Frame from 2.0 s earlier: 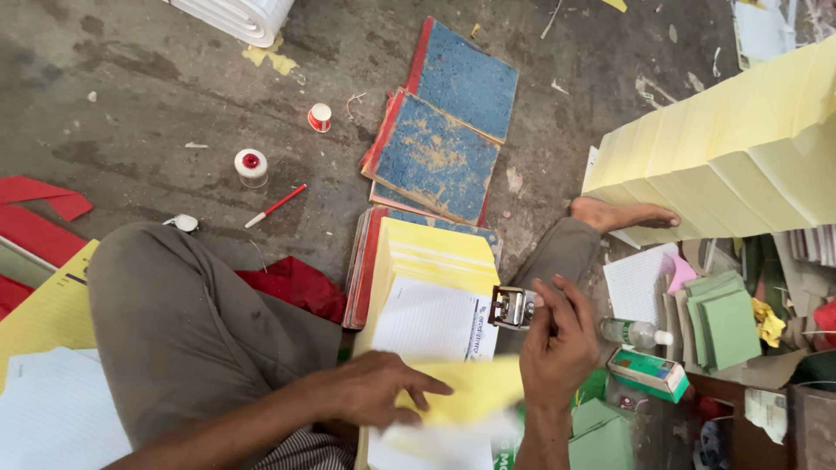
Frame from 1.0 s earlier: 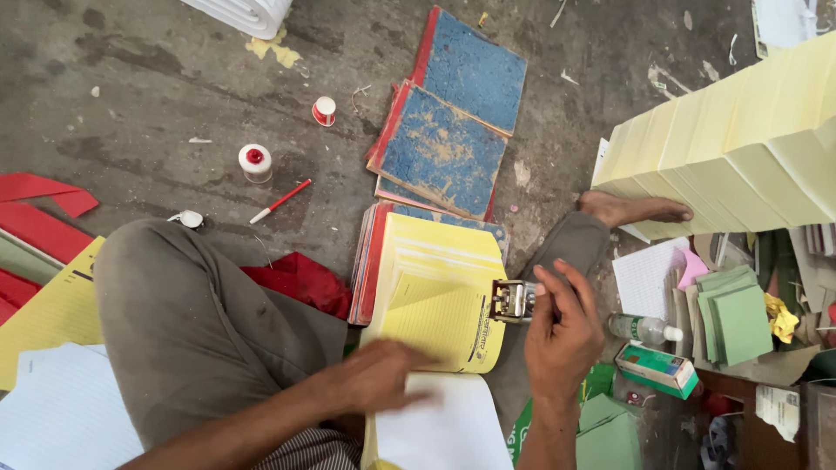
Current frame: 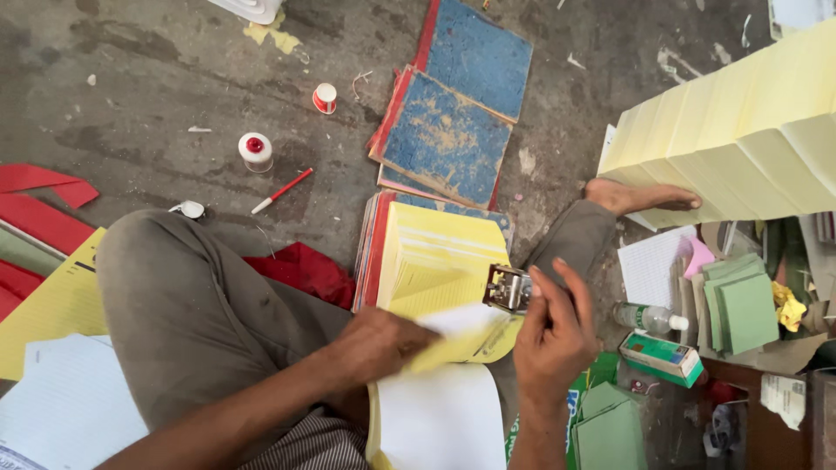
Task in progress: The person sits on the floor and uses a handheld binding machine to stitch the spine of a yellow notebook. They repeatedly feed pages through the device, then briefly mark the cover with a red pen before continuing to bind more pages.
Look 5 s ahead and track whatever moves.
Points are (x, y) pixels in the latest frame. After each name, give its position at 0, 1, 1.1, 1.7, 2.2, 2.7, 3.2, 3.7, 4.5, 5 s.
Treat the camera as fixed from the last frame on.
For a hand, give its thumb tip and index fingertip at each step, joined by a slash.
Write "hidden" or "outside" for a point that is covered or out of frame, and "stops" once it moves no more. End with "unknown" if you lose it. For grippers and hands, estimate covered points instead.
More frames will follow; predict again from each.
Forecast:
metal numbering stamp: (513, 290) (513, 298) (505, 311) (505, 311) (503, 305) (507, 298) (514, 302) (517, 300) (501, 308) (500, 306)
left hand: (418, 345)/(438, 337) (426, 392)/(453, 370) (427, 340)/(441, 308) (408, 305)/(434, 282) (405, 306)/(431, 283) (401, 304)/(424, 282) (411, 309)/(429, 294) (418, 315)/(441, 301) (410, 305)/(433, 283) (404, 303)/(430, 281)
right hand: (541, 293)/(537, 276) (540, 304)/(537, 284) (524, 300)/(521, 279) (525, 302)/(520, 283) (524, 302)/(520, 281) (527, 298)/(524, 276) (533, 302)/(532, 283) (542, 304)/(539, 285) (524, 299)/(518, 278) (518, 297)/(513, 279)

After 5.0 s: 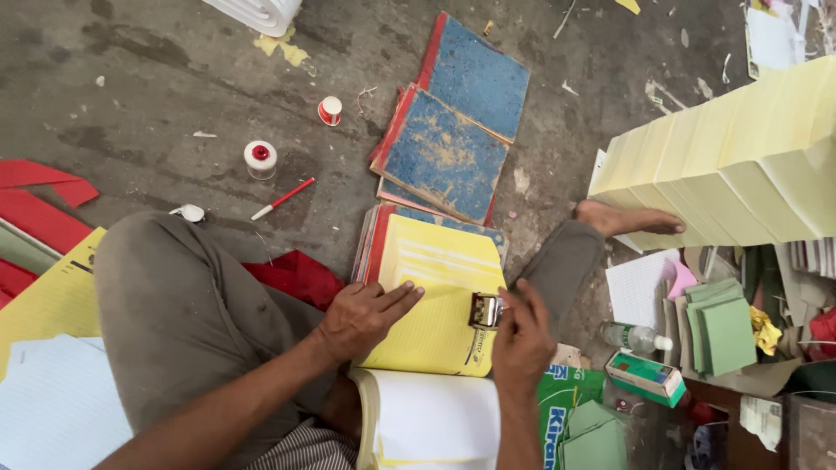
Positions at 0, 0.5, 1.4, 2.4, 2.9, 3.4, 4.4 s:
metal numbering stamp: (491, 311) (493, 308) (489, 315) (505, 305) (508, 301) (496, 299) (497, 311)
left hand: (397, 306)/(423, 285) (401, 306)/(421, 286) (402, 307)/(431, 287) (415, 373)/(441, 350) (419, 383)/(431, 375) (413, 380)/(436, 354) (424, 360)/(436, 324)
right hand: (509, 303)/(504, 285) (514, 306)/(507, 286) (508, 309)/(505, 289) (531, 308)/(528, 289) (535, 306)/(533, 288) (522, 302)/(520, 285) (521, 308)/(519, 287)

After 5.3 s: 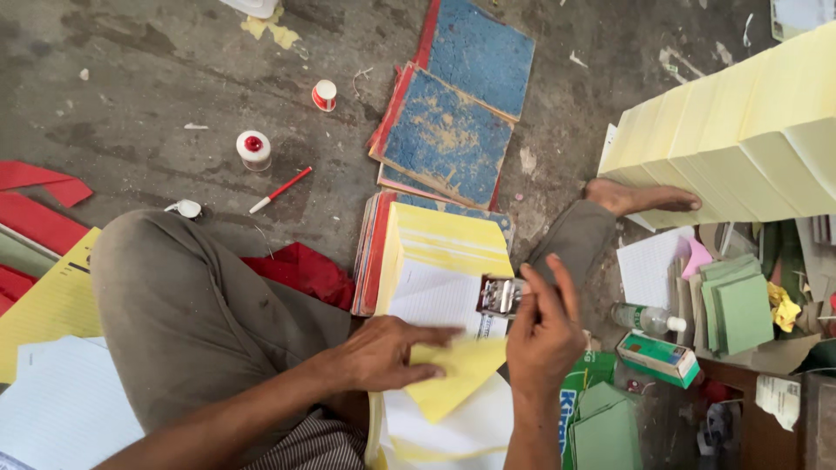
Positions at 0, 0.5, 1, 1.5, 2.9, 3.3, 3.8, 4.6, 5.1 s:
left hand: (427, 371)/(449, 331) (417, 371)/(436, 331) (422, 338)/(435, 296) (424, 348)/(443, 309) (426, 349)/(441, 315) (410, 364)/(439, 341) (407, 374)/(433, 348) (405, 301)/(426, 283) (421, 319)/(439, 302)
right hand: (534, 299)/(530, 279) (525, 297)/(522, 276) (521, 293)/(517, 272) (519, 289)/(515, 270) (524, 295)/(520, 274) (531, 287)/(526, 270) (521, 293)/(518, 273) (530, 298)/(526, 277) (539, 300)/(535, 281)

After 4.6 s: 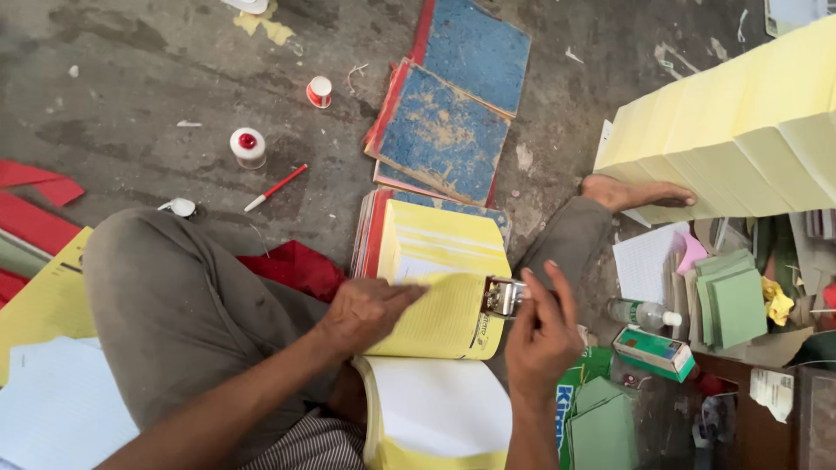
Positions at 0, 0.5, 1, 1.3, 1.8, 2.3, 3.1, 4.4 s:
metal numbering stamp: (508, 296) (512, 297) (508, 288) (487, 297) (494, 299) (497, 305) (495, 307) (494, 287)
left hand: (404, 302)/(426, 283) (421, 319)/(439, 302) (419, 329)/(435, 312) (394, 296)/(420, 271) (399, 294)/(425, 270) (396, 298)/(424, 279) (415, 310)/(422, 280) (410, 385)/(439, 352)
right hand: (530, 298)/(526, 278) (539, 301)/(535, 281) (538, 294)/(531, 274) (508, 288)/(503, 269) (513, 292)/(507, 271) (519, 301)/(513, 282) (516, 299)/(511, 279) (522, 293)/(518, 274)

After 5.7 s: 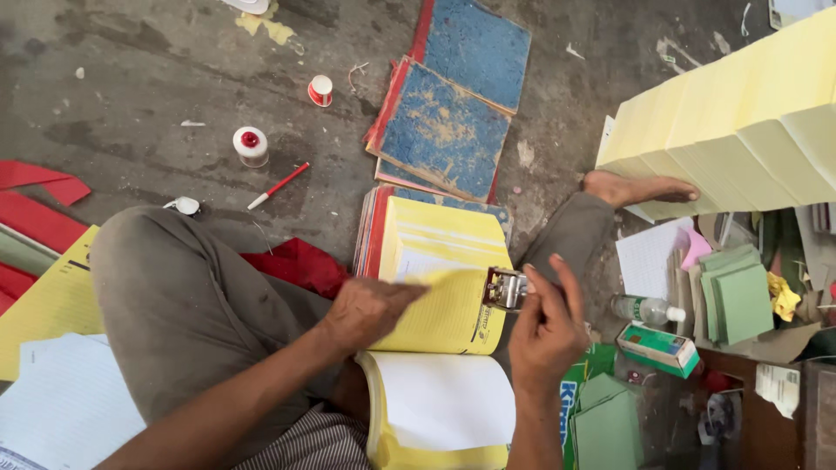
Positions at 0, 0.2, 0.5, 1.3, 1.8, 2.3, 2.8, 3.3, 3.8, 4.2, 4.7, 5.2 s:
metal numbering stamp: (509, 290) (496, 295) (506, 283) (487, 291) (495, 296) (499, 296) (503, 293) (503, 284) (505, 278) (496, 298) (502, 299) (506, 297)
left hand: (406, 298)/(428, 282) (421, 330)/(436, 295) (411, 305)/(432, 292) (397, 288)/(420, 267) (401, 287)/(429, 266) (400, 282)/(424, 265) (404, 292)/(426, 270) (403, 290)/(422, 273) (405, 295)/(426, 278) (395, 286)/(422, 269) (401, 297)/(426, 277) (409, 292)/(428, 274)
right hand: (535, 291)/(530, 274) (519, 289)/(514, 269) (535, 288)/(528, 269) (507, 286)/(499, 267) (515, 291)/(508, 271) (522, 291)/(514, 274) (524, 291)/(519, 271) (527, 285)/(522, 264) (532, 282)/(526, 260) (519, 294)/(511, 275) (524, 298)/(518, 277) (528, 295)/(524, 275)

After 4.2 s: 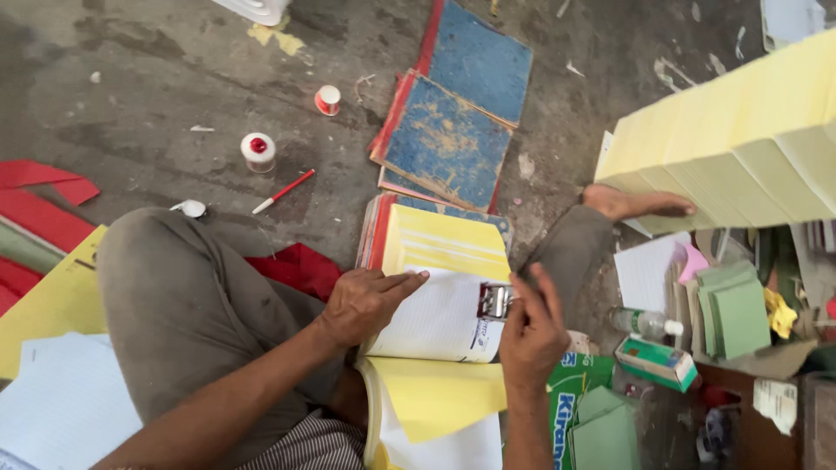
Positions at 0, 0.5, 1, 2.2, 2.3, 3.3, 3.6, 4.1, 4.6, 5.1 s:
left hand: (399, 288)/(426, 272) (404, 299)/(429, 280) (412, 295)/(432, 277) (420, 323)/(433, 291) (410, 301)/(431, 274) (404, 293)/(431, 273) (427, 336)/(438, 303) (426, 349)/(442, 318) (417, 306)/(424, 273) (423, 316)/(437, 285)

